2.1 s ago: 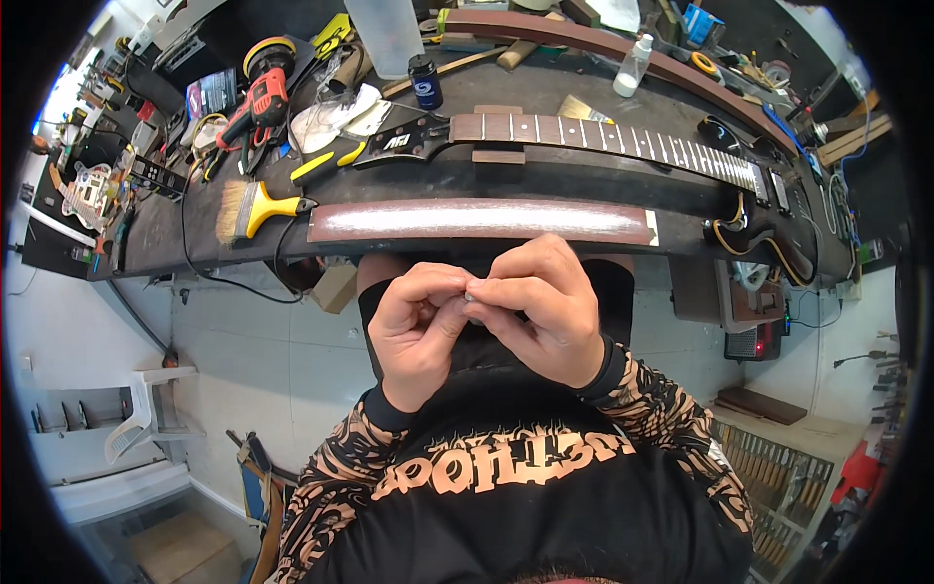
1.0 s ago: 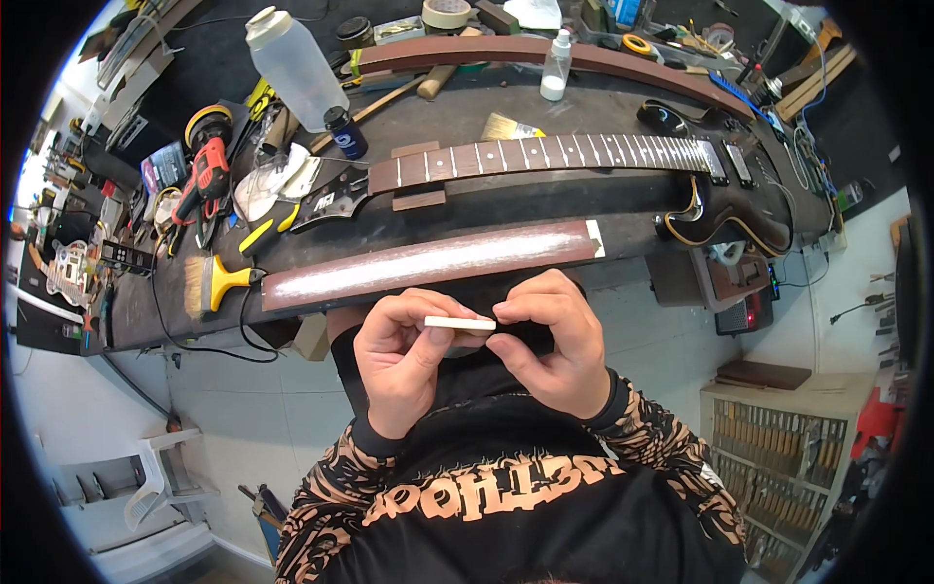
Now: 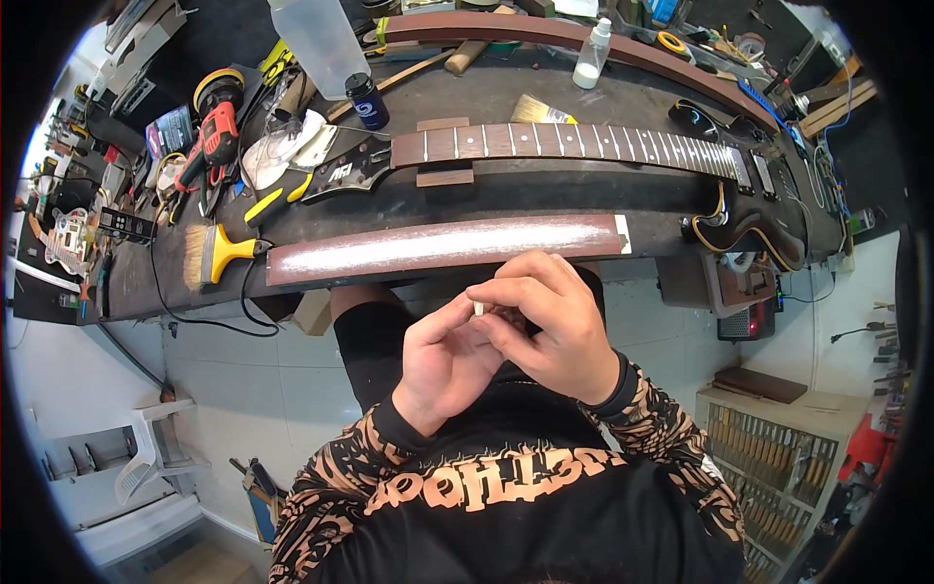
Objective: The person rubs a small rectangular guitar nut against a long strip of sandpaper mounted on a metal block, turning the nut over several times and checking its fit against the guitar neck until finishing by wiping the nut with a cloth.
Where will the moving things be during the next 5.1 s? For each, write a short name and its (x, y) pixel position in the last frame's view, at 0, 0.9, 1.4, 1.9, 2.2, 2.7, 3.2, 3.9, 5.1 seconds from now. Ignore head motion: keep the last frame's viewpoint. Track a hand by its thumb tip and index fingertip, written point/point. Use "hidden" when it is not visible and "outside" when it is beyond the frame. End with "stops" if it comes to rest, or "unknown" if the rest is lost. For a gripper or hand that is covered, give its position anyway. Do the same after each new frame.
small white guitar nut: (479, 308) (571, 231) (565, 231) (561, 234) (479, 242) (317, 259) (515, 237) (360, 254) (437, 321)
left hand: (455, 298)/(498, 290) (539, 246)/(548, 235) (540, 241)/(551, 227) (530, 250)/(540, 236) (448, 260)/(453, 244) (302, 268)/(306, 254) (488, 252)/(500, 237) (335, 268)/(346, 252) (428, 321)/(430, 307)
right hand: (481, 319)/(474, 291) (583, 243)/(588, 227) (584, 243)/(590, 231) (577, 243)/(586, 231) (497, 250)/(500, 239) (344, 264)/(345, 258) (538, 252)/(542, 237) (385, 266)/(385, 254) (432, 332)/(438, 311)

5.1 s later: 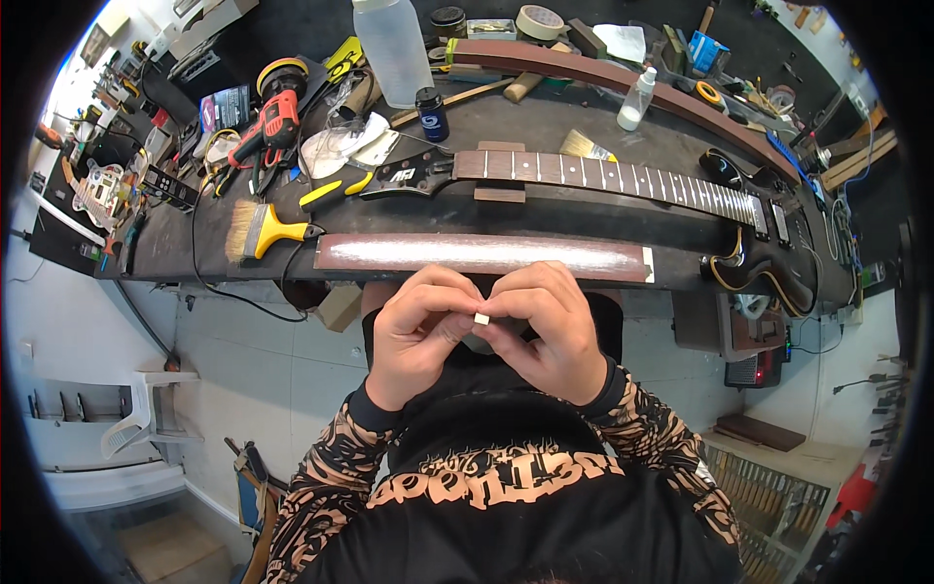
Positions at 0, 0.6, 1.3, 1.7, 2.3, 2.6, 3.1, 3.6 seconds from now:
small white guitar nut: (482, 318) (495, 318) (505, 320) (515, 314) (564, 284) (586, 257) (590, 262) (513, 260)
left hand: (472, 317)/(478, 305) (482, 317)/(491, 310) (484, 312)/(499, 305) (495, 323)/(507, 301) (547, 291)/(551, 274) (549, 266)/(568, 251) (565, 276)/(582, 260) (481, 277)/(496, 256)
right hand: (475, 329)/(487, 308) (516, 295)/(508, 273) (516, 308)/(501, 287) (529, 299)/(506, 297) (577, 284)/(580, 267) (608, 266)/(610, 251) (605, 273)/(609, 258) (526, 274)/(528, 260)

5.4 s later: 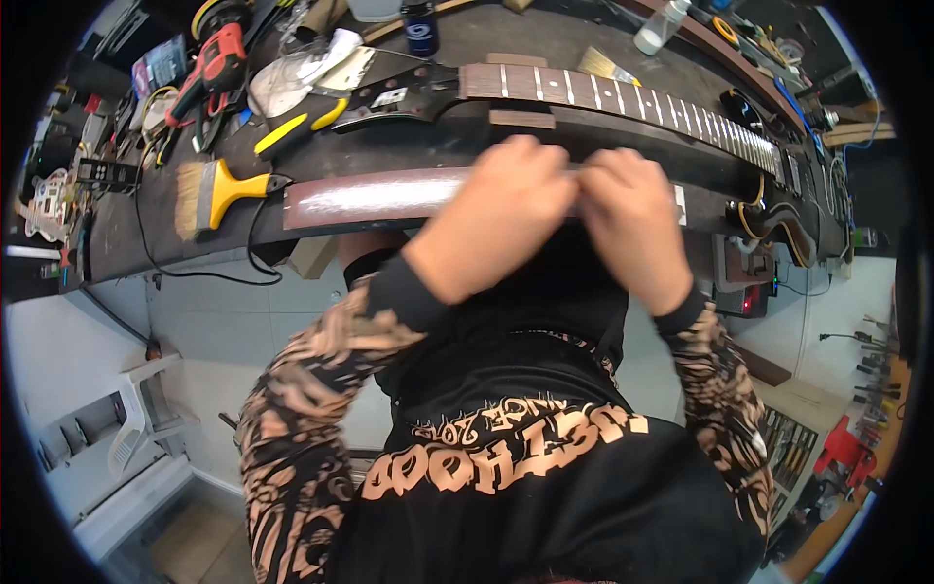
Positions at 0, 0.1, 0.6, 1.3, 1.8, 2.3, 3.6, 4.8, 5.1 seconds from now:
small white guitar nut: hidden hidden (352, 292) (460, 318) (516, 290) (522, 257) (462, 85) stops
left hand: (544, 203)/(551, 193) (404, 205)/(416, 190) (346, 289)/(346, 279) (461, 329)/(460, 310) (522, 326)/(518, 265) (520, 292)/(527, 236) (457, 113)/(461, 80) (440, 111)/(461, 81) (448, 111)/(461, 83)
right hand: (585, 197)/(585, 189) (461, 196)/(458, 188) (377, 308)/(339, 271) (464, 326)/(470, 309) (529, 247)/(503, 273) (525, 261)/(509, 268) (573, 309)/(569, 301) stops

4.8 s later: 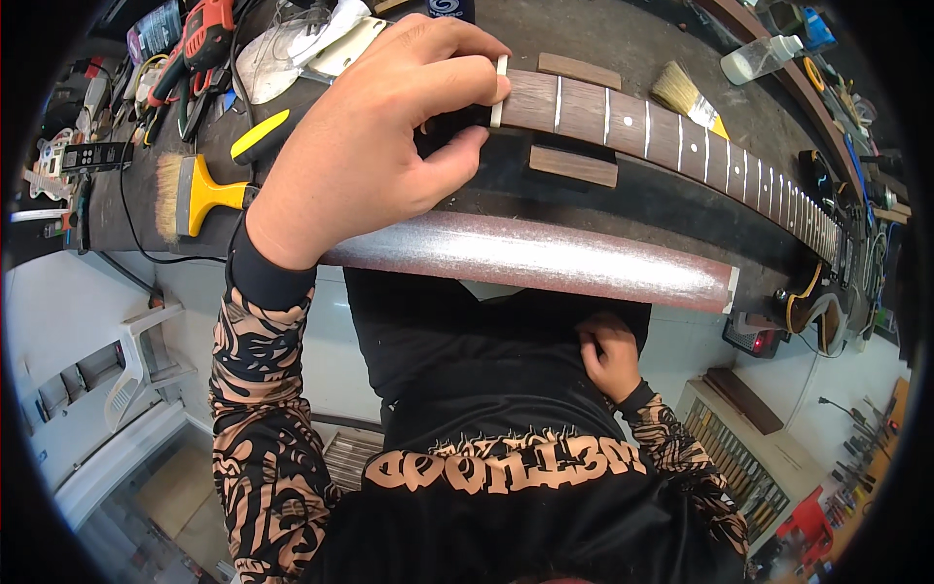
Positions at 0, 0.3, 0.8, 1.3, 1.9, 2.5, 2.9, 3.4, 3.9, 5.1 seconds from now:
small white guitar nut: (499, 92) (501, 90) (498, 103) (420, 98) (286, 283) (293, 240) (328, 254) (326, 327) (342, 366) hidden
long metal sanding block: (518, 251) (518, 251) (518, 251) (518, 251) (514, 265) (508, 253) (460, 248) (454, 242) (382, 296) (119, 188)
left hand: (463, 126)/(496, 89) (473, 127)/(495, 92) (477, 131)/(484, 102) (380, 183)/(406, 61) (277, 285)/(284, 250) (283, 249)/(289, 218) (326, 262)/(326, 240) (346, 328)/(331, 322) (325, 343)/(317, 348) (109, 227)/(98, 222)
right hand: (585, 337)/(582, 329) (586, 337)/(582, 328) (586, 335)/(582, 327) (581, 341)/(577, 330) (601, 307)/(619, 257) (620, 265)/(630, 235) (614, 297)/(623, 238) (597, 321)/(620, 289) (449, 347)/(442, 307) (878, 188)/(880, 163)

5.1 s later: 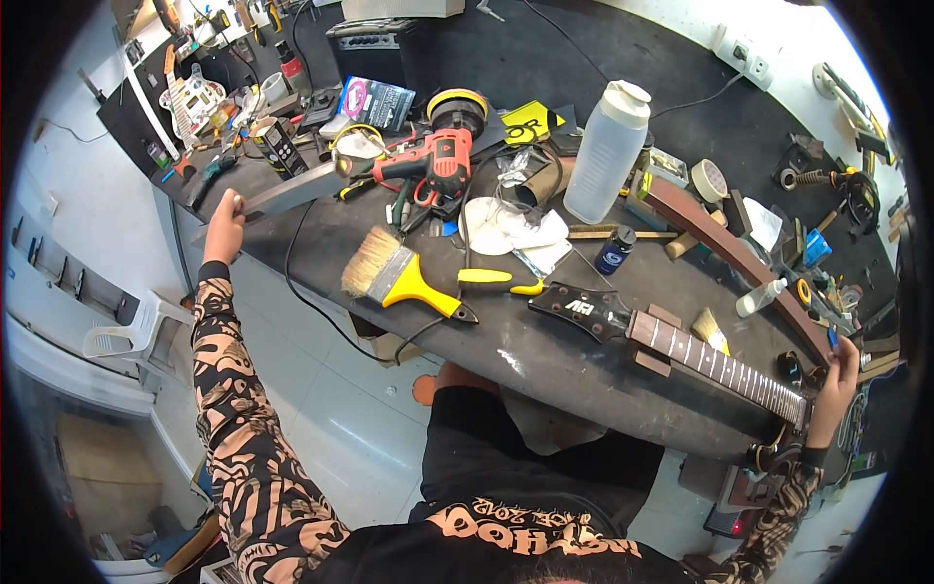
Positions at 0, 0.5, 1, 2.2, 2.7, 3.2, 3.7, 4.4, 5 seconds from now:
small white guitar nut: hidden (239, 203) (233, 199) (434, 285) (431, 284) (399, 328) (414, 341) hidden hidden
dark gray sandpaper sheet: (562, 121) (562, 121) (562, 121) (526, 138) (482, 58) (484, 310) (521, 350) (433, 172) (444, 153)
left hand: (240, 219)/(236, 205) (238, 219)/(235, 207) (243, 197)/(233, 197) (433, 295)/(433, 289) (430, 295)/(431, 288) (414, 325)/(416, 332) (459, 358)/(421, 337) (389, 184)/(371, 188) (402, 144)/(385, 146)
right hand: (837, 357)/(841, 337) (830, 381)/(837, 362) (767, 340)/(762, 320) (510, 113)/(515, 113) (505, 37)/(500, 30) (517, 341)/(506, 312) (541, 375)/(528, 343) (532, 423)/(518, 409) (552, 429)/(539, 417)

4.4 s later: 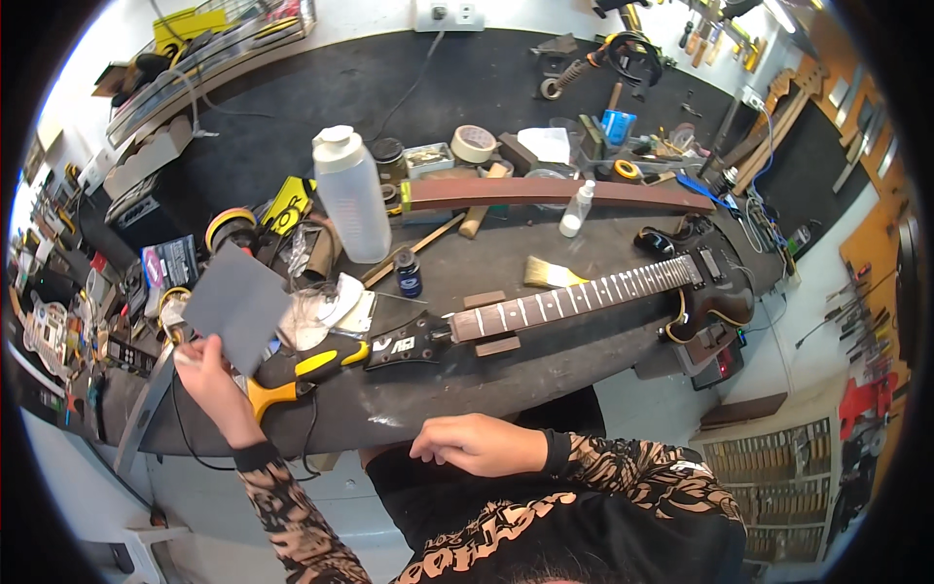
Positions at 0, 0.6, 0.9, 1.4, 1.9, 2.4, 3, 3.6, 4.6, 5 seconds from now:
small white guitar nut: hidden hidden hidden (369, 414) (411, 404) (452, 414) (494, 431) (545, 423) (533, 423) (529, 423)
dark gray sandpaper sheet: (236, 305) (238, 279) (230, 250) (240, 267) stops
left hand: (212, 337)/(202, 350) (203, 295)/(192, 305) (198, 276)/(200, 296) (379, 421)/(383, 397) (382, 450)/(385, 427) (402, 443)/(403, 438) (480, 447)/(481, 440) (506, 431)/(509, 430) (522, 441)/(514, 436) (514, 447)/(507, 442)
right hand: (438, 455)/(418, 453) (462, 446)/(443, 445) (463, 438)/(447, 437) (414, 422)/(395, 403) (409, 381)/(406, 383) (459, 407)/(454, 399) (501, 436)/(496, 423) (551, 420)/(550, 411) (538, 416)/(536, 411) (529, 419)/(524, 410)

